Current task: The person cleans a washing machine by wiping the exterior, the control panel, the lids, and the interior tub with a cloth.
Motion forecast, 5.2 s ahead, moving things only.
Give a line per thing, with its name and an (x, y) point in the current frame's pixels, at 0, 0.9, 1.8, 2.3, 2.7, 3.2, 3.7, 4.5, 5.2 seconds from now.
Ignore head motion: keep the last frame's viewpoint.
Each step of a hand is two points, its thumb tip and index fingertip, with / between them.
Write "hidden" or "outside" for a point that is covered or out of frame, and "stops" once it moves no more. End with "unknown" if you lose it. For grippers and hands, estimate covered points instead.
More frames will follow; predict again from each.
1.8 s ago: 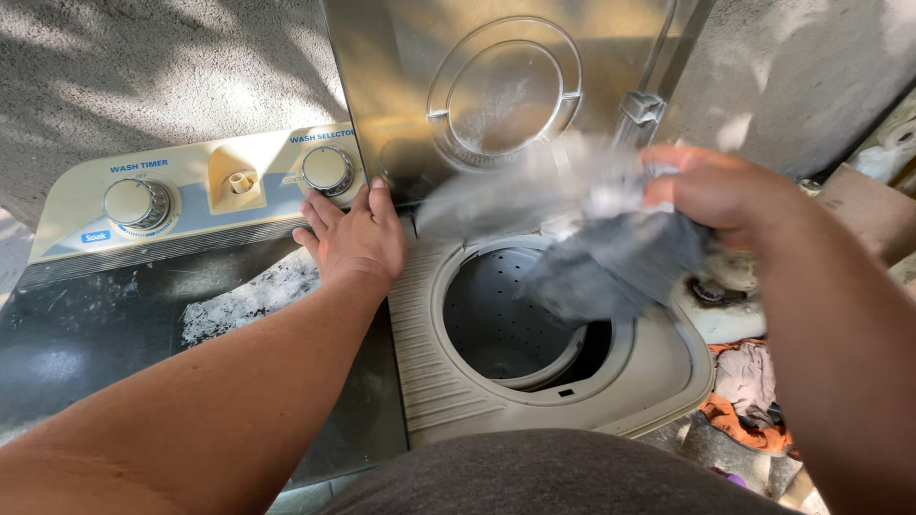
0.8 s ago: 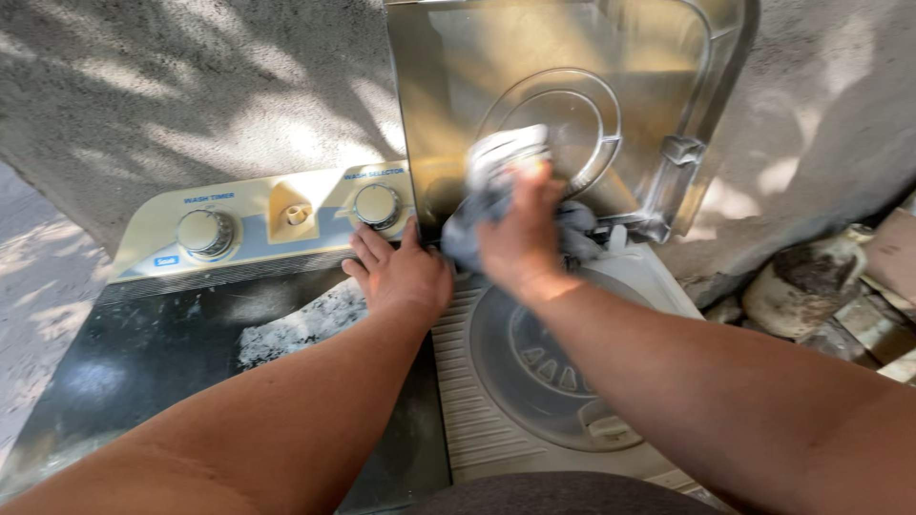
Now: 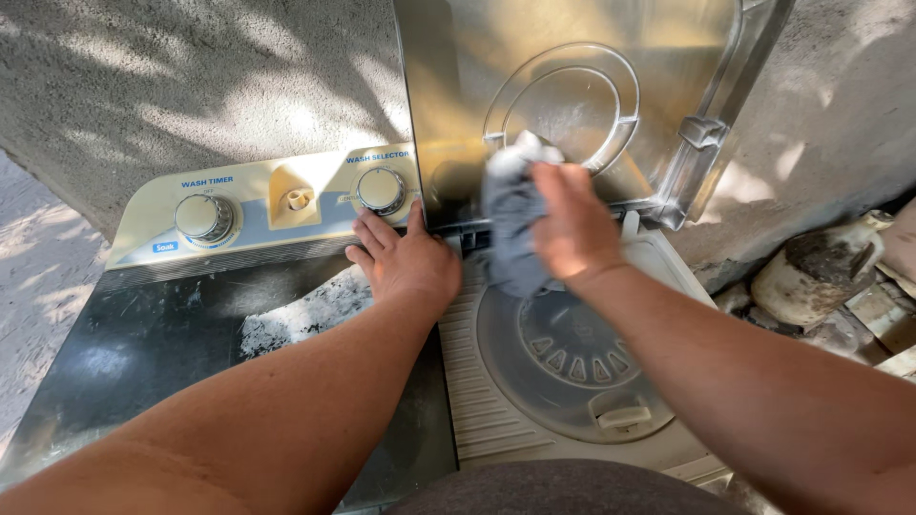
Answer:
grey cleaning cloth: (515, 212) (587, 75) (493, 134) (609, 156) (608, 167) (594, 199) (521, 257) (567, 259) (511, 268)
left hand: (439, 244)/(414, 197) (436, 246)/(414, 199) (439, 250)/(415, 200) (440, 247)/(414, 202) (441, 248)/(418, 201) (439, 248)/(418, 201) (439, 251)/(413, 199) (439, 257)/(417, 200) (436, 267)/(413, 201)
right hand: (551, 224)/(536, 177) (566, 99)/(599, 41) (503, 118)/(531, 27) (663, 96)/(724, 32) (648, 102)/(719, 48) (613, 183)/(667, 144) (537, 254)/(543, 245) (584, 254)/(583, 213) (513, 283)/(518, 247)

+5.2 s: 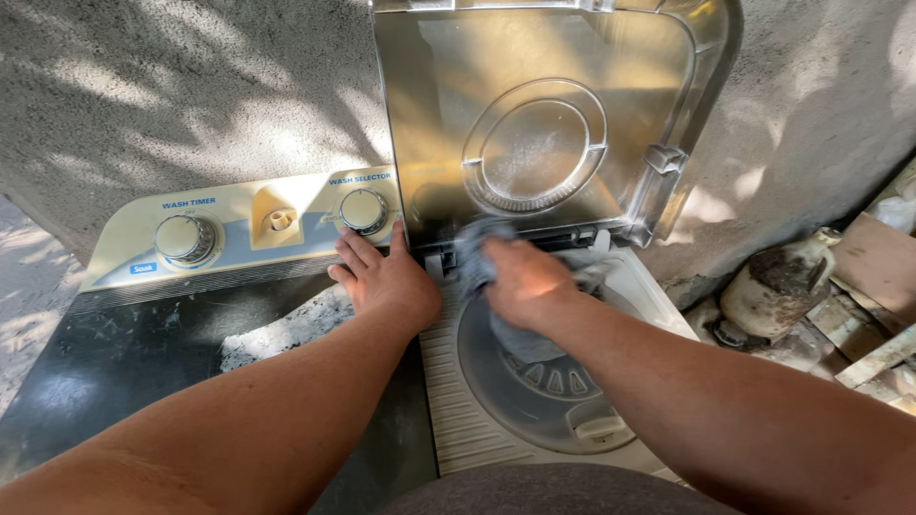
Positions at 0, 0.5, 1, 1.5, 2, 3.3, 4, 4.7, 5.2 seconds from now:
grey cleaning cloth: (490, 279) (487, 321) (531, 312) (540, 332) (553, 334) (550, 342) (605, 337) (588, 335) (619, 323)
right hand: (492, 294)/(496, 259) (456, 292)/(435, 255) (491, 268)/(475, 235) (516, 290)/(515, 263) (489, 304)/(496, 257) (508, 291)/(524, 254) (584, 272)/(592, 251) (575, 277)/(576, 243) (610, 259)/(606, 251)

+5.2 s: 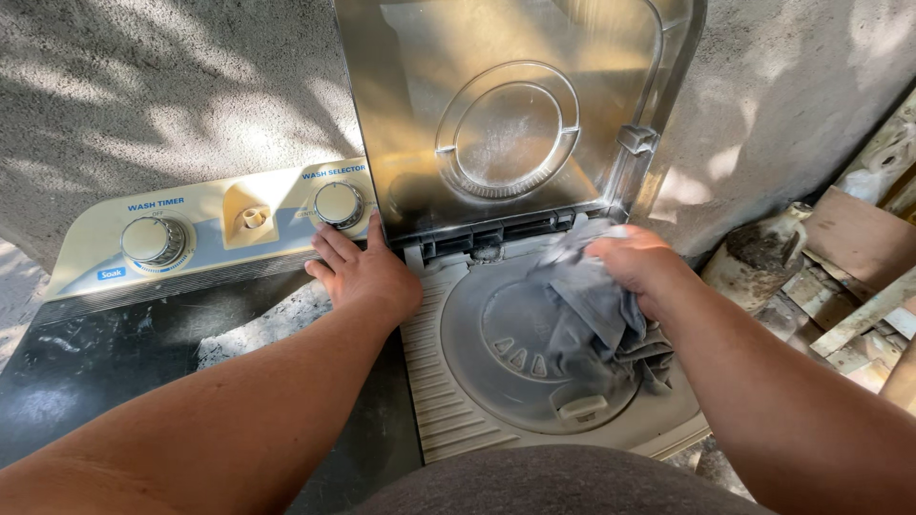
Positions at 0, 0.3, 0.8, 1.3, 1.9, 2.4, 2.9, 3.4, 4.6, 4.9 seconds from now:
grey cleaning cloth: (595, 308) (593, 308) (603, 294) (567, 313) (592, 280) (578, 288) (576, 272) (594, 199) (592, 148) (578, 134)
right hand: (584, 245)/(580, 237) (584, 249)/(614, 229) (608, 236)/(627, 200) (535, 257)/(544, 229) (594, 231)/(631, 179) (576, 220)/(567, 222) (587, 224)/(604, 209) (629, 121)/(618, 121) (619, 57)/(638, 13) (600, 72)/(621, 11)

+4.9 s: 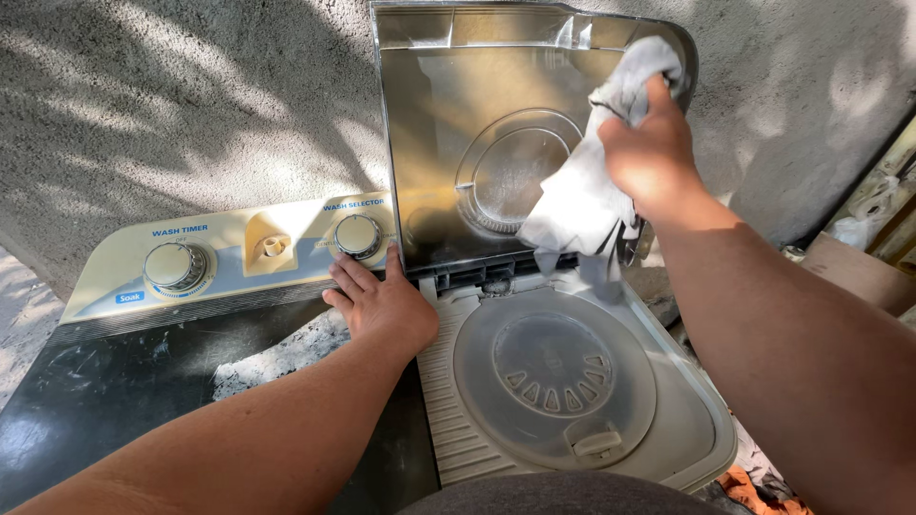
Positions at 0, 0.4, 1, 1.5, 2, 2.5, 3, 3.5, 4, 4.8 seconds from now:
grey cleaning cloth: (590, 179) (503, 173) (481, 183) (422, 221) (425, 231) (485, 330) (459, 347) (479, 327) (459, 331) (490, 402)
left hand: (407, 306)/(388, 244) (413, 306)/(386, 244) (413, 305)/(382, 245) (422, 312)/(384, 246) (428, 323)/(379, 259) (408, 260)/(390, 245) (401, 263)/(389, 269) stops
right hand: (613, 126)/(632, 75) (513, 148)/(546, 83) (488, 120)/(534, 43) (404, 180)/(395, 112) (400, 195)/(376, 141) (483, 282)/(476, 259) (445, 303)/(412, 272) (511, 283)/(477, 250) (427, 286)/(425, 252) (442, 363)/(419, 328)

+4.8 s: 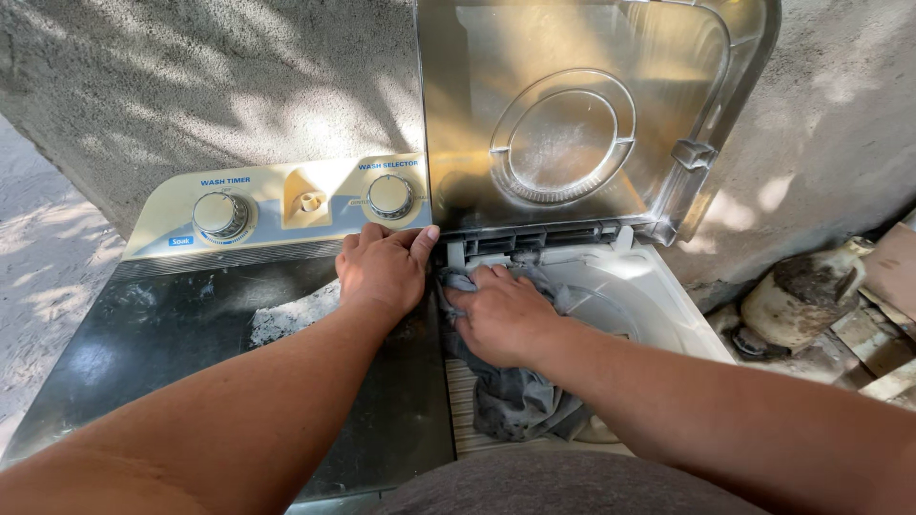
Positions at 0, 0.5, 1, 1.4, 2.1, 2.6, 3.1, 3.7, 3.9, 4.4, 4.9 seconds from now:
grey cleaning cloth: (512, 372) (523, 357) (544, 330) (576, 328) (653, 339) (776, 431) (476, 334) (536, 445) outside (494, 388) (509, 398)
left hand: (428, 230)/(419, 234) (427, 229)/(416, 235) (436, 230)/(426, 236) (434, 231)/(425, 237) (434, 227)/(424, 233) (441, 227)/(430, 233) (439, 232)/(430, 236) (446, 223)/(436, 227) stops
right hand: (466, 329)/(446, 294) (485, 325)/(448, 287) (465, 330)/(455, 288) (562, 262)/(568, 240) (640, 295)/(647, 264) (691, 348)/(707, 331) (465, 396)/(469, 340) (561, 504)/(555, 459) (806, 434)/(827, 388) (478, 460)/(476, 392) (518, 483)/(516, 424)

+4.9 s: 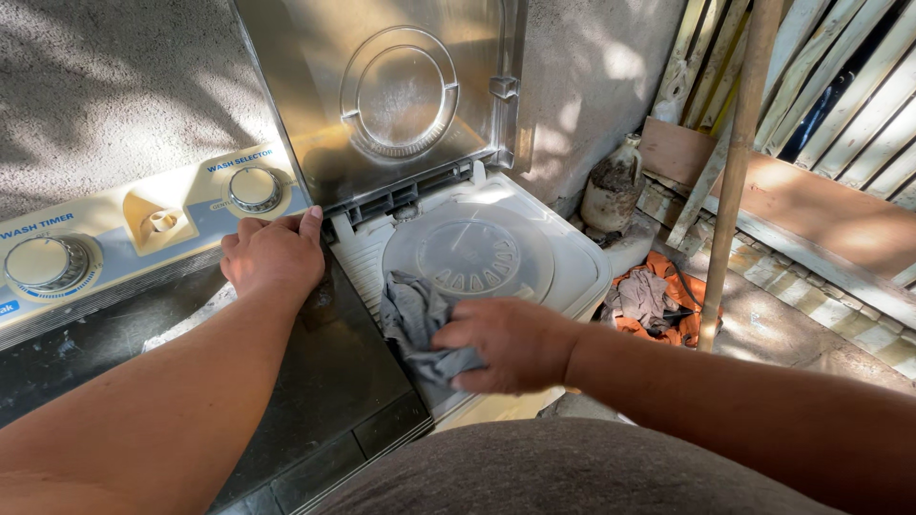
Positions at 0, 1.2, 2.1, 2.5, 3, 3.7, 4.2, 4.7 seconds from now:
grey cleaning cloth: (426, 326) (543, 244) (663, 172) (435, 258) (518, 188) (536, 233) (504, 218) (559, 275)
large tinted outer spin tub lid: (395, 86) (394, 85) (470, 276) (457, 273) stops
left hand: (314, 211)/(305, 222) (291, 124)/(238, 78) (351, 326)/(366, 267) (357, 285)/(353, 263) (412, 284)/(381, 264) (513, 228)/(492, 203) (505, 222)/(481, 203) (537, 250)/(518, 225)
right hand: (459, 384)/(440, 348) (554, 193)/(537, 211) (679, 113)/(679, 119) (410, 287)/(411, 266) (496, 195)/(509, 183) (521, 203)/(514, 193) (500, 196)/(493, 194) (576, 230)/(552, 239)

